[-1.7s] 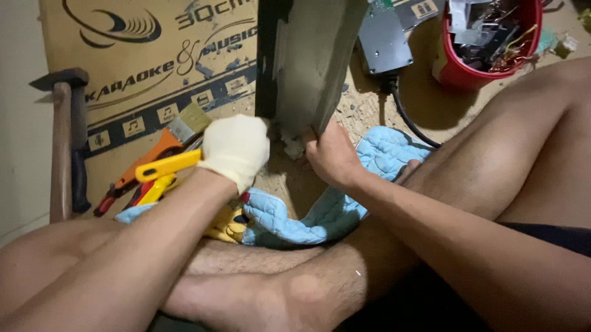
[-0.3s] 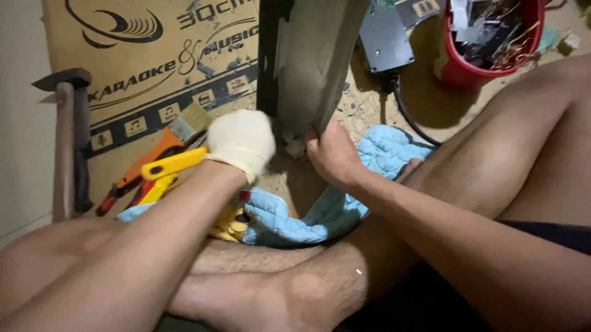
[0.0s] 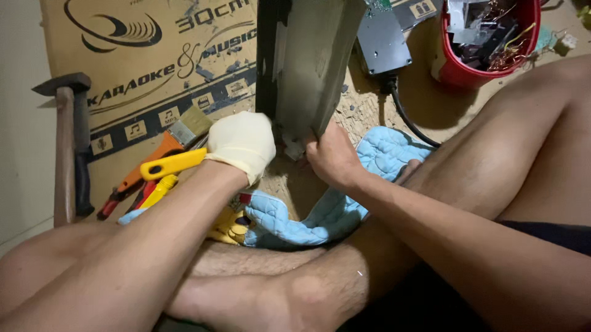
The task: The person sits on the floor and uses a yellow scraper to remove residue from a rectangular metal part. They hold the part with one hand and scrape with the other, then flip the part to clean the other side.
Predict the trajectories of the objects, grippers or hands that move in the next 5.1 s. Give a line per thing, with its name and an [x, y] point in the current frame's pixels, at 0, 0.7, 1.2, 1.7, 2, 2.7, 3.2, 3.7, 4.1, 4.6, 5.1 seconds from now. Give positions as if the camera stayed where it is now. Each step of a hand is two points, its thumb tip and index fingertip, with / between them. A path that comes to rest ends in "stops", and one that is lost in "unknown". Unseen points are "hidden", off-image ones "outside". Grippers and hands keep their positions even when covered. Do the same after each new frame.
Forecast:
yellow-handled scraper knife: [201, 156] [211, 157] [197, 164] [202, 178] [210, 173] [213, 170] [208, 169] [193, 171] [203, 176] [216, 188] [217, 185]
left hand: [260, 135]/[258, 139] [272, 130]/[270, 133] [257, 127]/[256, 130] [265, 135]/[264, 138] [272, 132]/[269, 136] [271, 135]/[268, 138] [270, 130]/[268, 133] [259, 137]/[257, 140] [258, 143]/[256, 146] [279, 158]/[276, 160] [281, 155]/[277, 157]

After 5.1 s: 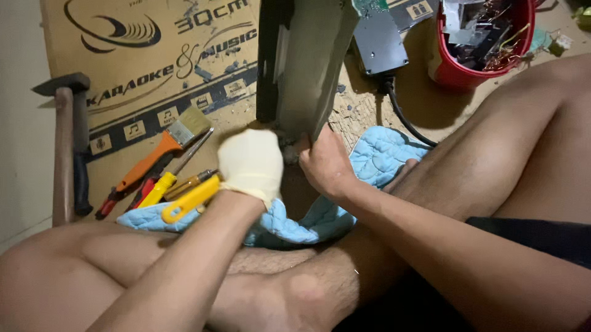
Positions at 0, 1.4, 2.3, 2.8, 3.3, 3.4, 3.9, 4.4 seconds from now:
yellow-handled scraper knife: [216, 184] [211, 185] [215, 185] [208, 182] [215, 183] [212, 183] [221, 184] [199, 131]
left hand: [280, 154]/[276, 157] [276, 151]/[272, 155] [277, 151]/[273, 155] [275, 151]/[271, 155] [276, 154]/[272, 158] [279, 155]/[274, 159] [285, 155]/[280, 159] [257, 127]/[252, 132]

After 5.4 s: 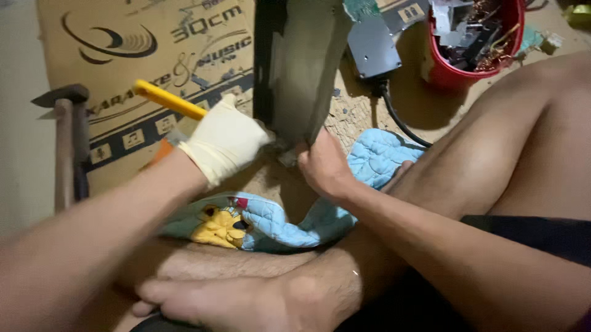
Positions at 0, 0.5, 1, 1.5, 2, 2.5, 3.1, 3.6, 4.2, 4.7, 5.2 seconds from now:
rectangular gray metal casing: [297, 70] [278, 107] [260, 107] [215, 131] [321, 238] [223, 246] [248, 233] [230, 231] [284, 185] [281, 186] [288, 186]
yellow-handled scraper knife: [203, 114] [166, 223] [185, 229] [141, 215] [89, 224] [138, 190] [186, 219] [152, 184] [165, 191] stops
orange-handled paintbrush: [163, 150] [163, 150] [163, 150] [163, 150] [163, 150] [163, 150] [163, 150] [165, 151] [166, 152] [157, 133] [252, 118]
left hand: [255, 130]/[255, 135] [230, 180]/[237, 172] [247, 177]/[257, 184] [209, 168]/[229, 169] [231, 166]/[214, 177] [240, 180]/[234, 183] [259, 175]/[255, 179] [213, 137]/[216, 147] [166, 163]/[162, 162] [167, 142]/[169, 136] [310, 147]/[310, 145]
right hand: [307, 141]/[302, 142] [320, 137]/[326, 121] [275, 158]/[306, 159] [311, 137]/[313, 148] [292, 176]/[287, 181] [285, 177]/[282, 176] [290, 170]/[298, 170] [266, 185]/[280, 207] [308, 177]/[314, 174] [308, 175]/[309, 177] [302, 179]/[308, 175]

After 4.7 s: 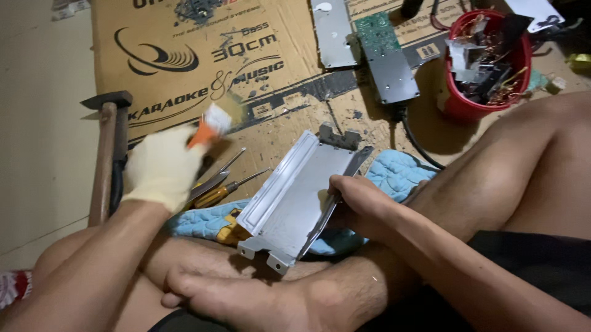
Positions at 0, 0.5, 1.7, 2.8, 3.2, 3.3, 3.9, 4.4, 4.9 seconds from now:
rectangular gray metal casing: [301, 196] [307, 197] [326, 190] [332, 215] [335, 226] [329, 228] [326, 233] [322, 234] [319, 229]
yellow-handled scraper knife: [196, 192] [196, 192] hidden [173, 205] [194, 180] [204, 173] [211, 181] [213, 174] [212, 180]
orange-handled paintbrush: [199, 138] [283, 132] [255, 114] [213, 147] stops
left hand: [207, 147]/[207, 142] [333, 161]/[332, 160] [259, 121]/[265, 120] [214, 185]/[206, 185] [235, 172]/[235, 183] [249, 167]/[243, 178] [258, 179]/[255, 179] stops
right hand: [328, 188]/[327, 190] [322, 191]/[326, 189] [347, 161]/[349, 167] [335, 177]/[343, 191] [329, 179]/[338, 197] [331, 179]/[339, 199] [326, 183]/[336, 204] [322, 188]/[333, 207] [325, 184]/[330, 202]

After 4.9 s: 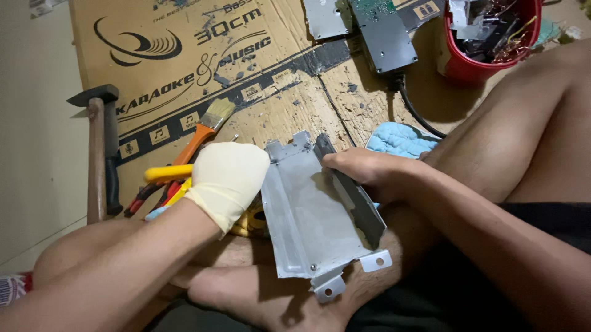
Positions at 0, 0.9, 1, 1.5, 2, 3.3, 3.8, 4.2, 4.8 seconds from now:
rectangular gray metal casing: [319, 212] [324, 216] [318, 212] [341, 183] [354, 85] [361, 125] [352, 122] stops
yellow-handled scraper knife: [203, 170] [213, 172] [214, 170] [233, 187] [269, 184] hidden hidden hidden hidden
left hand: [247, 166]/[248, 168] [259, 158]/[261, 169] [258, 158]/[260, 167] [273, 170]/[273, 178] [289, 159]/[290, 174] [285, 173]/[286, 180] stops
right hand: [321, 165]/[329, 183] [315, 170]/[326, 188] [316, 170]/[327, 187] [366, 158]/[327, 141] [369, 130]/[354, 109] [335, 156]/[339, 177] [335, 172]/[336, 178] [322, 174]/[330, 174] [324, 177]/[335, 175]

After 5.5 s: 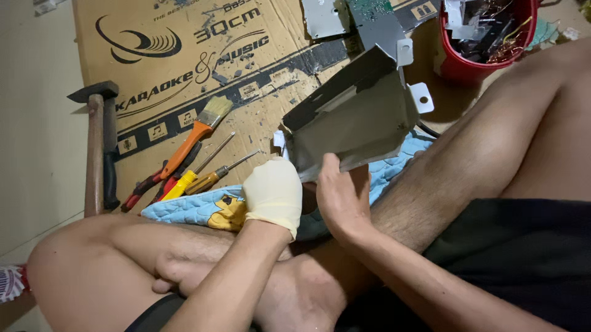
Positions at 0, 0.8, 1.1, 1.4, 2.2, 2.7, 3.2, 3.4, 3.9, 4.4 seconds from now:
rectangular gray metal casing: [351, 117] [353, 117] [350, 116] [350, 114] [351, 118] [350, 118] [351, 116] [351, 115] [354, 111] [360, 105]
yellow-handled scraper knife: hidden hidden hidden hidden hidden [226, 205] [226, 205] [228, 209] [226, 194] [214, 156]
left hand: [280, 167]/[281, 175] [278, 167]/[279, 176] [276, 167]/[277, 175] [277, 168]/[275, 175] [277, 172]/[277, 178] [257, 170]/[258, 175] [255, 175]/[255, 178] [258, 177]/[258, 180] [260, 172]/[261, 178] [259, 145]/[257, 147]
right hand: [308, 185]/[332, 176] [325, 159]/[331, 166] [322, 166]/[327, 168] [330, 164]/[336, 170] [322, 170]/[331, 172] [336, 181]/[338, 179] [314, 173]/[331, 170] [315, 175]/[335, 175] [332, 149]/[337, 162] [352, 132]/[351, 132]

